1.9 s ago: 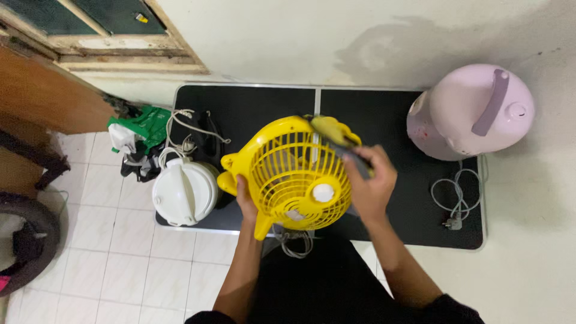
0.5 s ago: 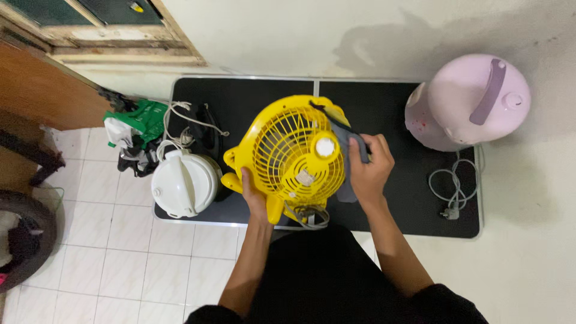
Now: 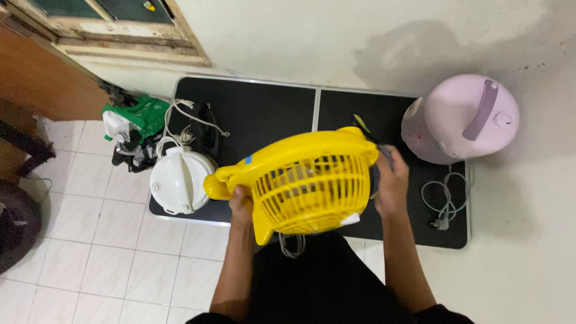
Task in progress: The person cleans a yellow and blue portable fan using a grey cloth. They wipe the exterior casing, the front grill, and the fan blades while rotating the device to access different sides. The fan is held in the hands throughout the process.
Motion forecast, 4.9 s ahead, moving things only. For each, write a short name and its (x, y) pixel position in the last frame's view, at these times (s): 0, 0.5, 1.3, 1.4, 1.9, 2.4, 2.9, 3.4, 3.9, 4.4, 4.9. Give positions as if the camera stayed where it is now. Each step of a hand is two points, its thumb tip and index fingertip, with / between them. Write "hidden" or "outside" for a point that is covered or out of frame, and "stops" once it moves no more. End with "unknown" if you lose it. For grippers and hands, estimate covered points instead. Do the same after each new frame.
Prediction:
yellow and blue portable fan: (301, 182) (290, 161) (305, 155) (308, 155) (321, 163) (310, 186) (310, 187) (317, 189) (311, 171) (307, 173) (306, 158)
grey and yellow cloth: (376, 157) (302, 171) hidden hidden hidden (385, 168) (341, 153) (329, 174) (336, 217) (326, 175) (337, 300)
left hand: (237, 188)/(252, 164) (290, 192)/(281, 172) (287, 191)/(296, 185) (290, 196)/(303, 185) (252, 169)/(235, 116) (270, 193)/(273, 175) (287, 190)/(283, 155) (288, 192)/(287, 172) (267, 178)/(265, 149) (265, 181)/(264, 157) (257, 170)/(256, 150)
right hand: (379, 152)/(374, 150) (311, 197)/(315, 181) (359, 184)/(336, 167) (354, 184)/(336, 168) (360, 203)/(351, 179) (354, 209)/(369, 185) (327, 175)/(341, 145) (330, 195)/(328, 162) (360, 232)/(358, 203) (319, 175)/(333, 147) outside

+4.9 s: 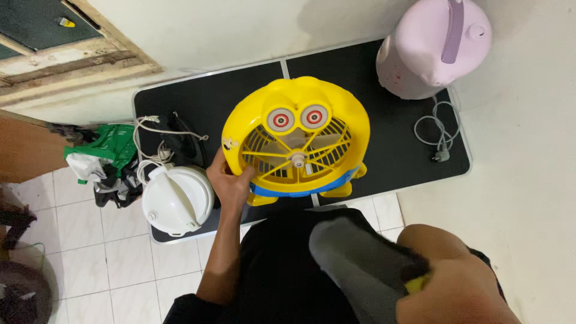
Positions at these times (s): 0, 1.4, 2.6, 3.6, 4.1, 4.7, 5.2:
yellow and blue portable fan: (297, 140) (298, 152) (287, 136) (289, 151) (279, 131) (294, 148) (287, 129)
grey and yellow cloth: (369, 268) (322, 141) (338, 122) (307, 137) (324, 163) (327, 130) (343, 158)
left hand: (251, 166)/(243, 146) (261, 167)/(252, 145) (251, 165)/(240, 144) (260, 171)/(249, 150) (239, 166)/(230, 146) (257, 164)/(245, 147) (247, 162)/(235, 144)
right hand: (414, 299)/(434, 279) (327, 159)/(323, 118) (336, 100)/(340, 75) (307, 128)/(295, 100) (353, 131)/(347, 130) (321, 116)/(319, 93) (336, 137)/(349, 126)

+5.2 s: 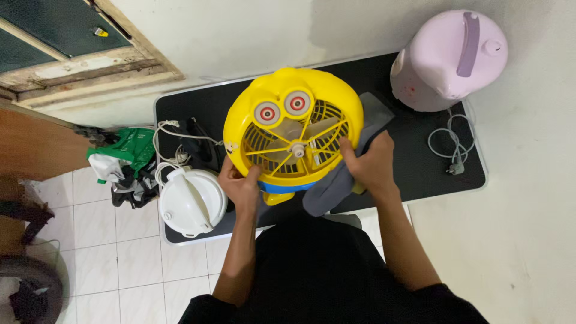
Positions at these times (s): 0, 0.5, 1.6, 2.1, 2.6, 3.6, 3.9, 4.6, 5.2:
yellow and blue portable fan: (294, 133) (300, 141) (330, 145) (299, 141) (300, 143) (290, 141) (296, 152) (303, 160) (268, 142)
grey and yellow cloth: (349, 160) (375, 157) (293, 187) (344, 164) (372, 168) (324, 173) (329, 166) (330, 183) (332, 178)
left hand: (256, 166)/(245, 149) (267, 170)/(245, 133) (294, 158)/(279, 134) (266, 162)/(257, 142) (255, 171)/(241, 147) (253, 171)/(241, 147) (265, 175)/(257, 144) (266, 177)/(261, 149) (236, 175)/(227, 146)
right hand: (342, 140)/(354, 130) (350, 162)/(369, 141) (263, 212)/(249, 171) (373, 148)/(372, 134) (390, 141)/(376, 129) (367, 148)/(368, 127) (349, 123)/(344, 98) (354, 145)/(341, 113) (385, 166)/(377, 150)

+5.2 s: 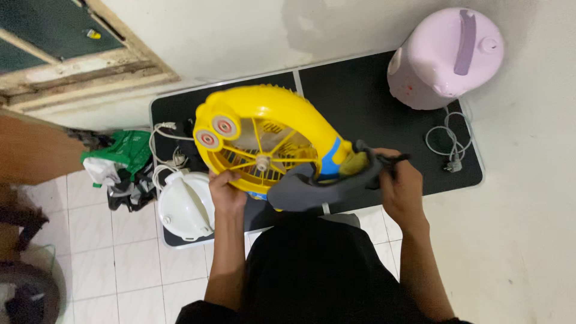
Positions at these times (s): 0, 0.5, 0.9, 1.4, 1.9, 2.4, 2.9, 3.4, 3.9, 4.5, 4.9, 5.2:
yellow and blue portable fan: (268, 144) (264, 136) (285, 147) (272, 155) (258, 139) (250, 153) (258, 143) (271, 151) (254, 144) (293, 130) (301, 123) (291, 125)
grey and yellow cloth: (333, 180) (452, 184) (339, 218) (345, 220) (358, 190) (311, 224) (322, 218) (342, 199) (354, 203) (342, 208) (347, 192) (344, 182)
left hand: (236, 177)/(227, 147) (238, 173)/(237, 147) (261, 180)/(258, 153) (287, 156)/(297, 140) (286, 155)/(299, 140) (282, 153)/(298, 138) (280, 148)/(301, 134) (278, 150)/(302, 137) (270, 154)/(298, 142) (241, 136)/(277, 125) (262, 171)/(270, 138) (257, 167)/(269, 139)
right hand: (386, 168)/(377, 152) (499, 157)/(475, 142) (338, 183)/(353, 163) (301, 240)/(318, 206) (379, 170)/(418, 160) (277, 270)/(284, 223) (290, 238)/(283, 223) (297, 244)/(283, 227) (351, 208)/(363, 171) (351, 167)/(360, 156) (337, 162)/(359, 155) (334, 159)/(359, 136)

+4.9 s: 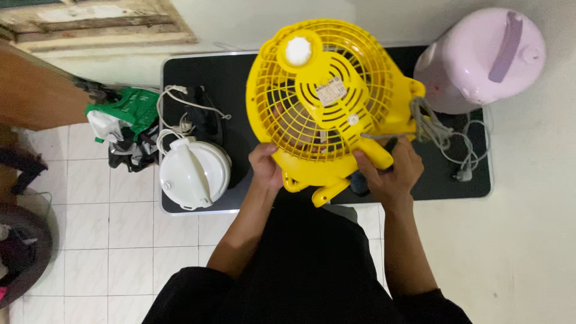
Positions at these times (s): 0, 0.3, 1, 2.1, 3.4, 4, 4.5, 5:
yellow and blue portable fan: (322, 103) (312, 104) (300, 102) (290, 100) (293, 103) (301, 108) (300, 103) (283, 101)
grey and yellow cloth: (360, 183) (358, 172) (343, 165) (319, 173) (343, 169) (391, 239) (330, 238) (391, 198)
left hand: (273, 149)/(285, 116) (268, 144)/(285, 116) (267, 151)/(275, 123) (255, 153)/(261, 123) (256, 157)/(259, 127) (242, 143)/(254, 124) (246, 141)/(262, 119) (244, 142)/(260, 117)
right hand: (354, 150)/(379, 146) (351, 147)/(382, 127) (334, 166)/(339, 153) (321, 182)/(322, 166) (350, 165)/(365, 154) (410, 225)/(409, 203) (328, 231)/(337, 211) (418, 217)/(431, 180)

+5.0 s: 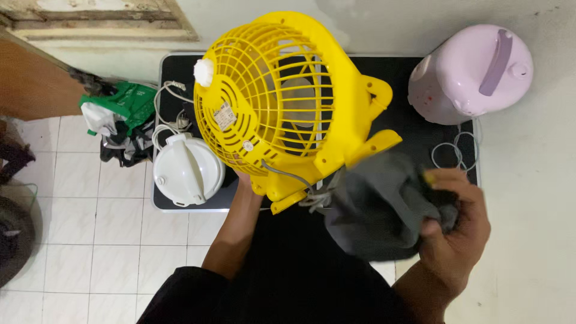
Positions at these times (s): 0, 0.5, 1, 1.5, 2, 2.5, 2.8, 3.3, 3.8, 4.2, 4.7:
yellow and blue portable fan: (284, 103) (300, 109) (300, 107) (271, 98) (279, 103) (275, 109) (274, 115) (289, 126) (288, 122) (292, 121) (302, 127)
grey and yellow cloth: (387, 205) (359, 214) (366, 213) (362, 235) (341, 188) (396, 169) (375, 152) (416, 140) (411, 123) (364, 166) (379, 123)
left hand: (242, 142)/(260, 118) (234, 138)/(254, 123) (239, 152)/(256, 135) (232, 142)/(248, 121) (221, 138)/(240, 118) (227, 140)/(248, 123) (225, 140)/(247, 121) (223, 139)/(246, 118) (222, 141)/(244, 119) (230, 151)/(248, 127) (249, 163)/(268, 144)
right hand: (414, 225)/(427, 190) (337, 207)/(351, 178) (348, 218)/(359, 198) (361, 243)/(372, 221) (331, 178)/(336, 161) (411, 150)/(426, 145) (345, 172)/(354, 155) (409, 151)/(423, 144) (392, 125)/(407, 112) (328, 184)/(339, 170) (358, 160)/(354, 146)

